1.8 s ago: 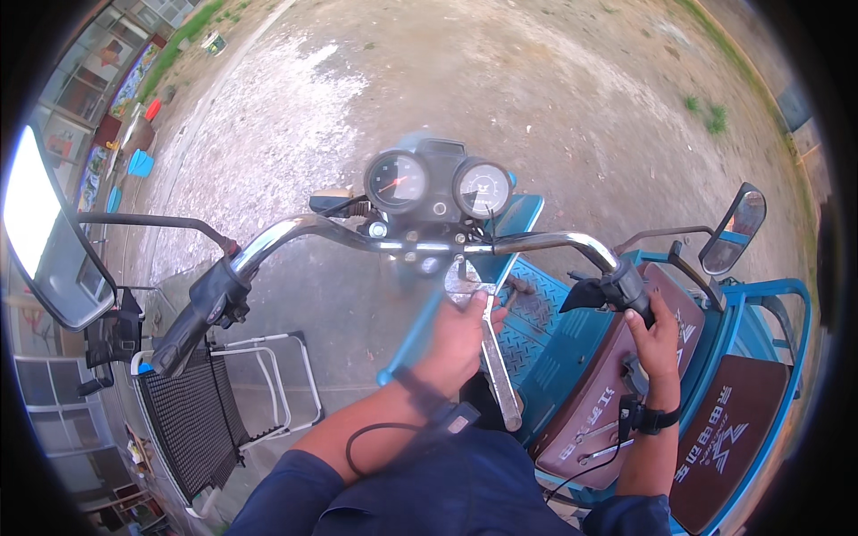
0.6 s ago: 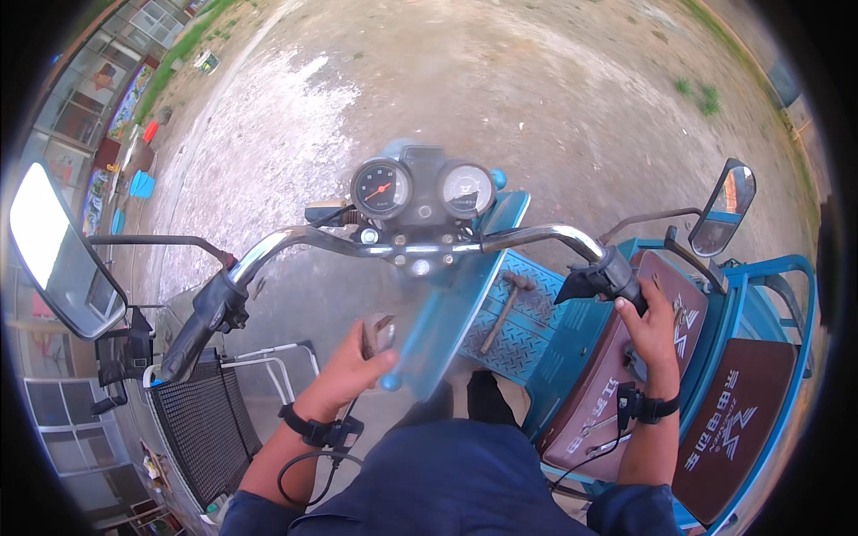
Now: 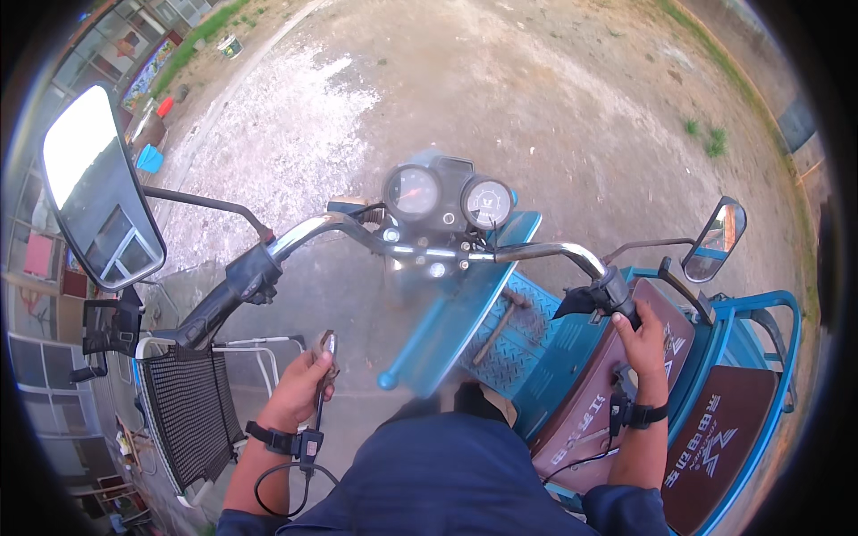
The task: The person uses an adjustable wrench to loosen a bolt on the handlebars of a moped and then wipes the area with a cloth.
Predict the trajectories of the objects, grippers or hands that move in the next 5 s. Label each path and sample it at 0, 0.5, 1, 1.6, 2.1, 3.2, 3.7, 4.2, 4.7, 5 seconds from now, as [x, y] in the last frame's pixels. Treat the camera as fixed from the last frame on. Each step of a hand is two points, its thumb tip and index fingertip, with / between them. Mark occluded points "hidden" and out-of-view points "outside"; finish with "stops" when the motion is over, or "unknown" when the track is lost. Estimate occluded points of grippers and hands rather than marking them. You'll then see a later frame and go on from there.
adjustable wrench: [323, 378] [359, 403] [255, 352] [212, 348] [215, 355] [213, 362] stops
chrome moped handlebar with mirrors: [432, 253] [437, 253] [453, 248] [419, 260] [425, 260] [427, 253] stops
left hand: [323, 352]/[332, 362] [381, 408]/[374, 408] [242, 328]/[266, 332] [186, 317]/[213, 312] [190, 317]/[210, 325] stops
right hand: [616, 318]/[628, 304] [618, 316]/[629, 303] [630, 312]/[641, 294] [627, 313]/[639, 297] [620, 322]/[638, 305] [467, 268]/[479, 264] [467, 266]/[479, 271] [465, 264]/[478, 267] [470, 269]/[481, 264] [469, 262]/[480, 269]

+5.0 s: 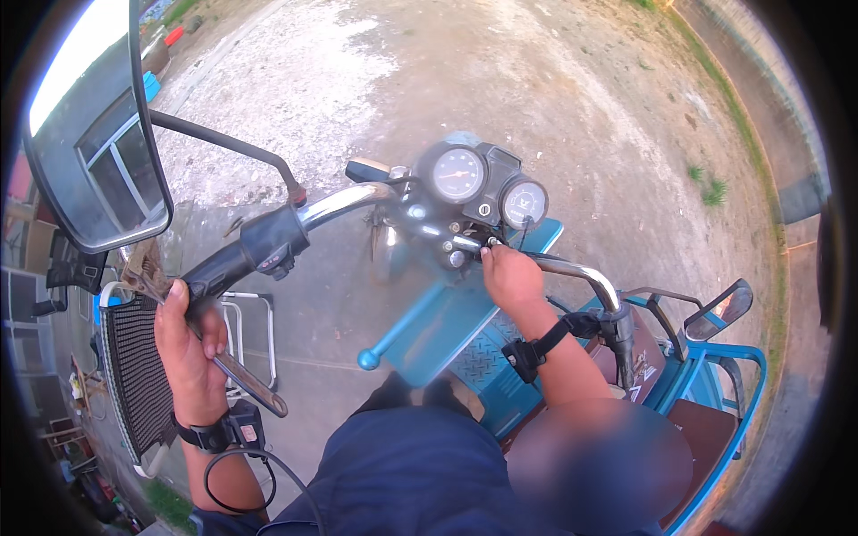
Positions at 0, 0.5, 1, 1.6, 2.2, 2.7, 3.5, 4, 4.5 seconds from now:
chrome moped handlebar with mirrors: [463, 241] [459, 243] [425, 252] [343, 298] [351, 295] [359, 289] [371, 282] [377, 278] [383, 277]
left hand: [173, 281]/[197, 293] [175, 279]/[198, 292] [180, 280]/[200, 292] [190, 274]/[212, 277] [192, 275]/[210, 278] [190, 274]/[210, 278] [190, 279]/[206, 284] stops
right hand: [486, 256]/[494, 264] [484, 260]/[500, 270] [488, 257]/[504, 260] [498, 250]/[514, 251] [498, 249]/[512, 256] stops

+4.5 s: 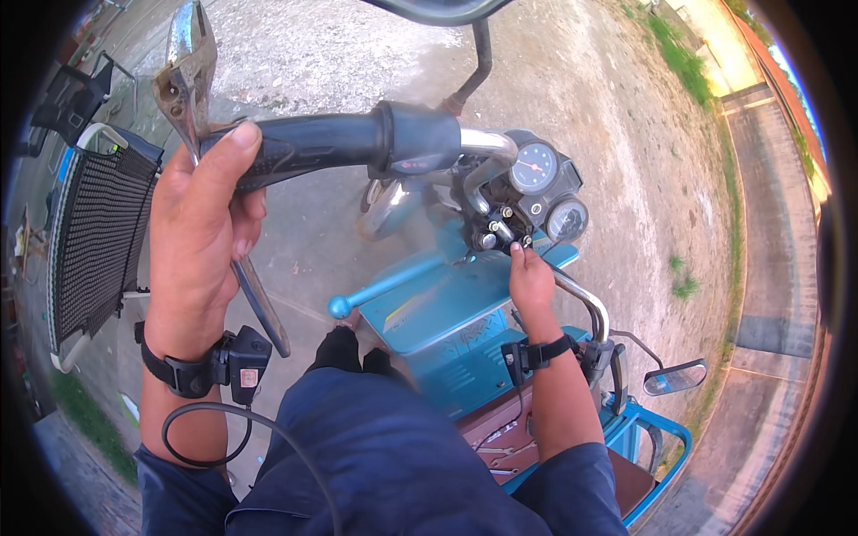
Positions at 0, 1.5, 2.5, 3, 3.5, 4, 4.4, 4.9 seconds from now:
left hand: [246, 120]/[252, 150] [243, 125]/[247, 148] [236, 130]/[247, 149] [235, 132]/[247, 147] [231, 134]/[244, 144] stops
right hand: [512, 249]/[520, 262] [517, 248]/[514, 257] [512, 248]/[513, 262] [523, 240]/[532, 249] [527, 241]/[536, 242] [524, 241]/[534, 245] stops

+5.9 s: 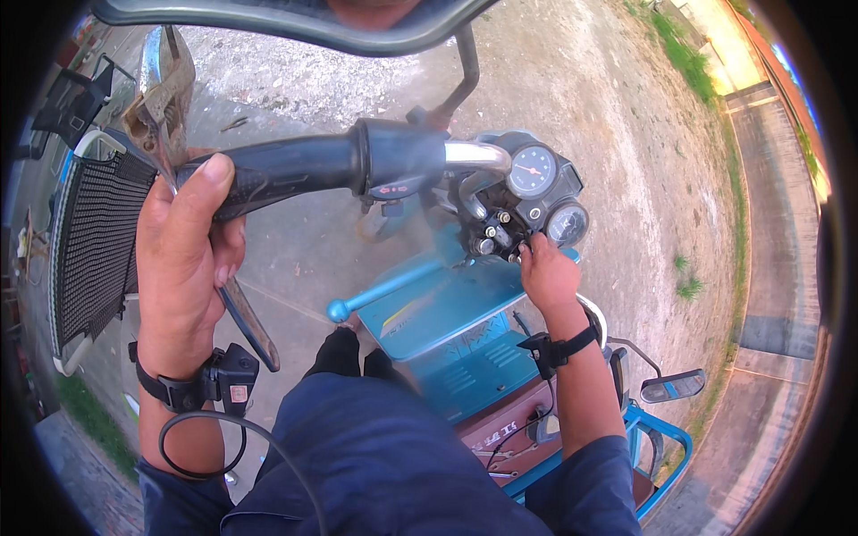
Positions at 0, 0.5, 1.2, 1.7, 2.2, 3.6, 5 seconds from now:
adjustable wrench: [198, 234] [196, 234] [198, 236] [195, 235] [194, 234] [191, 239] [195, 264]
chrome moped handlebar with mirrors: [497, 233] [498, 233] [502, 235] [499, 232] [498, 228] [502, 232] [519, 243]
left hand: [212, 154]/[228, 160] [212, 152]/[228, 159] [209, 154]/[227, 161] [207, 153]/[228, 163] [212, 157]/[225, 162] [208, 158]/[224, 166] [184, 162]/[221, 172]
right hand: [524, 244]/[534, 252] [524, 254]/[534, 252] [524, 243]/[531, 251] [522, 246]/[532, 249] [522, 244]/[532, 252] [508, 258]/[521, 262] [572, 398]/[588, 388]

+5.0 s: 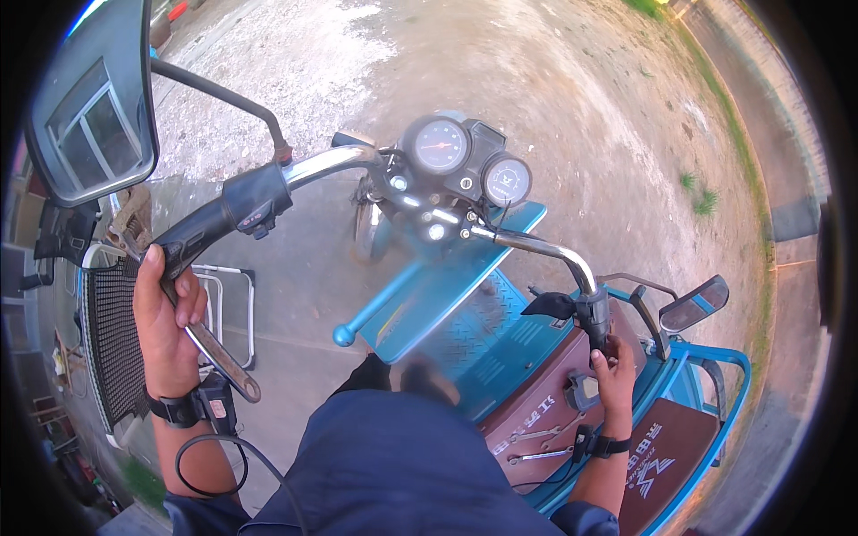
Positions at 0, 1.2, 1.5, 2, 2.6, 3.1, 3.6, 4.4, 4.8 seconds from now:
adjustable wrench: [177, 314] [175, 315] [160, 277] [174, 319] [177, 317] [182, 321] [193, 330] [323, 356] [353, 322]
left hand: [150, 247]/[178, 246] [145, 265]/[172, 264] [132, 217]/[162, 220] [143, 268]/[171, 268] [146, 264]/[172, 266] [149, 266]/[177, 271] [150, 286]/[194, 282] [346, 340]/[345, 329] [369, 299]/[368, 294]
right hand: [595, 355]/[611, 340] [571, 353]/[577, 353] [594, 337]/[601, 338] [571, 355]/[579, 354] stops

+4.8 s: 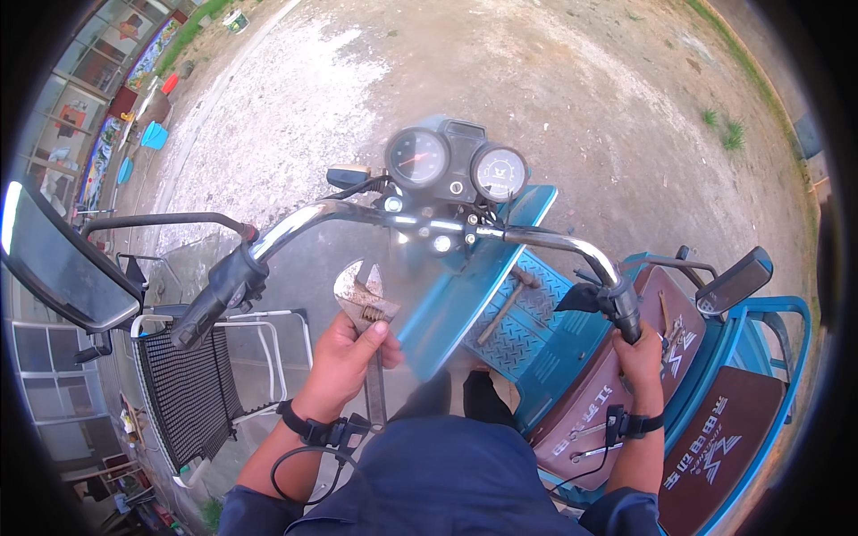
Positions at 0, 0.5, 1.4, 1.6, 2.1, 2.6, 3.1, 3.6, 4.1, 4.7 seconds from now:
adjustable wrench: [371, 348] [454, 336] [488, 325] [483, 328] [412, 280] [474, 329] [483, 323] [481, 325] [413, 282] [457, 331]
left hand: [381, 325]/[384, 319] [462, 299]/[464, 299] [492, 284]/[490, 288] [490, 284]/[488, 287] [437, 280]/[432, 280] [482, 289]/[478, 294] [487, 286]/[485, 289] [486, 282]/[484, 287] [435, 276]/[431, 277] [472, 291]/[469, 297]

